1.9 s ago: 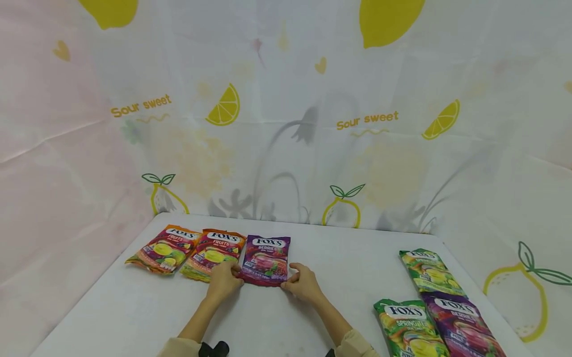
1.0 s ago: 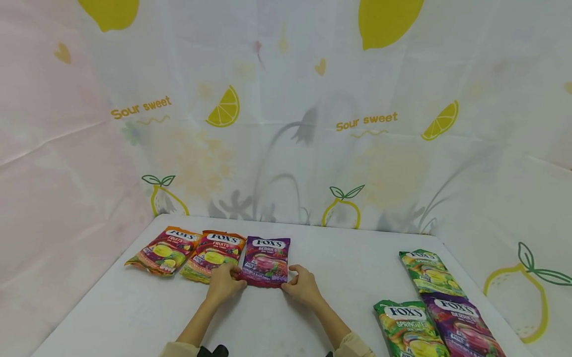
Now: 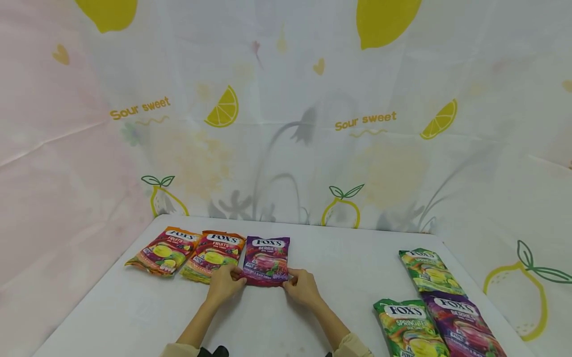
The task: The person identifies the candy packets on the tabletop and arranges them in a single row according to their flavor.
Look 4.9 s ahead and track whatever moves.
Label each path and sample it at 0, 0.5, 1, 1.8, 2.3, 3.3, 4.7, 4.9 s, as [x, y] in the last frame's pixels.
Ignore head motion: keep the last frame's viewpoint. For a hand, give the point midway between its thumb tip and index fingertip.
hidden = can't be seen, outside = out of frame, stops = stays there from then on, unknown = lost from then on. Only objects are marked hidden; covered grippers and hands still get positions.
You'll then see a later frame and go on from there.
left hand: [238, 278] [239, 278] [238, 278] [243, 270] [256, 275] [280, 289] [320, 304] [324, 306]
right hand: [280, 279] [280, 277] [280, 277] [285, 283] [290, 289] [306, 297] [344, 304] [349, 306]

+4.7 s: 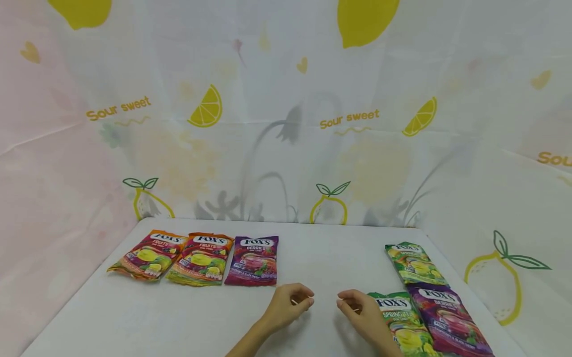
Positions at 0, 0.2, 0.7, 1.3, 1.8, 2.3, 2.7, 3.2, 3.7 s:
left hand: [309, 301] [313, 303] [318, 306] [326, 308] [334, 310] [343, 314] [355, 316] [366, 315] [377, 317]
right hand: [333, 300] [338, 302] [346, 303] [357, 304] [366, 306] [377, 308] [393, 312] [407, 313] [418, 319]

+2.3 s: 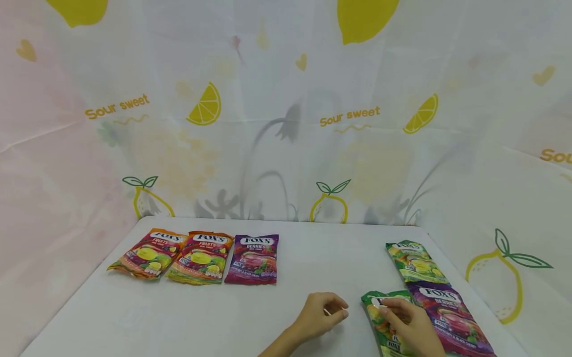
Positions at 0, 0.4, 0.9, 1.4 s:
left hand: [343, 313] [355, 315] [366, 314] [377, 316]
right hand: [377, 307] [393, 311] [407, 312] [419, 318]

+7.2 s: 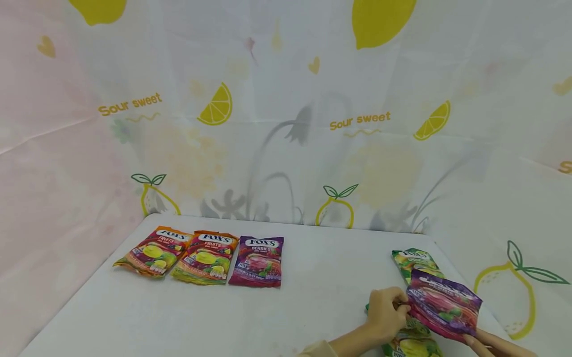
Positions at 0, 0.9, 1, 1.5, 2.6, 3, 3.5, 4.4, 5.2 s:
purple Fox's Berries candy packet: [443, 303] [407, 288] [402, 285] [384, 273] [358, 257] [351, 255] [340, 253] [319, 257] [314, 261]
left hand: [406, 306] [376, 294] [372, 292] [357, 281] [335, 266] [328, 264] [317, 262] [299, 263] [292, 274]

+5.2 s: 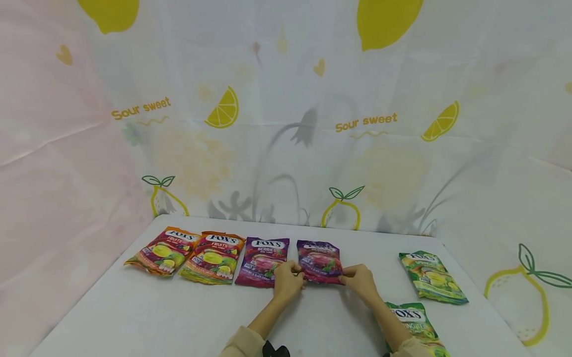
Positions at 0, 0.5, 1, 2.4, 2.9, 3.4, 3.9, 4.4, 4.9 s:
left hand: [298, 275] [290, 276] [287, 274] [284, 281] [292, 282] [308, 284] [318, 292] [325, 296] [332, 301]
right hand: [336, 278] [329, 280] [328, 282] [330, 291] [332, 295] [338, 293] [348, 296] [357, 304] [367, 312]

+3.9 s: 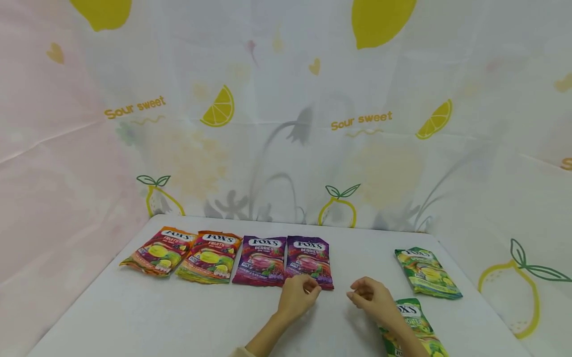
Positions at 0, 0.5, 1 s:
left hand: [315, 289] [322, 293] [329, 298]
right hand: [345, 293] [354, 301] [364, 308]

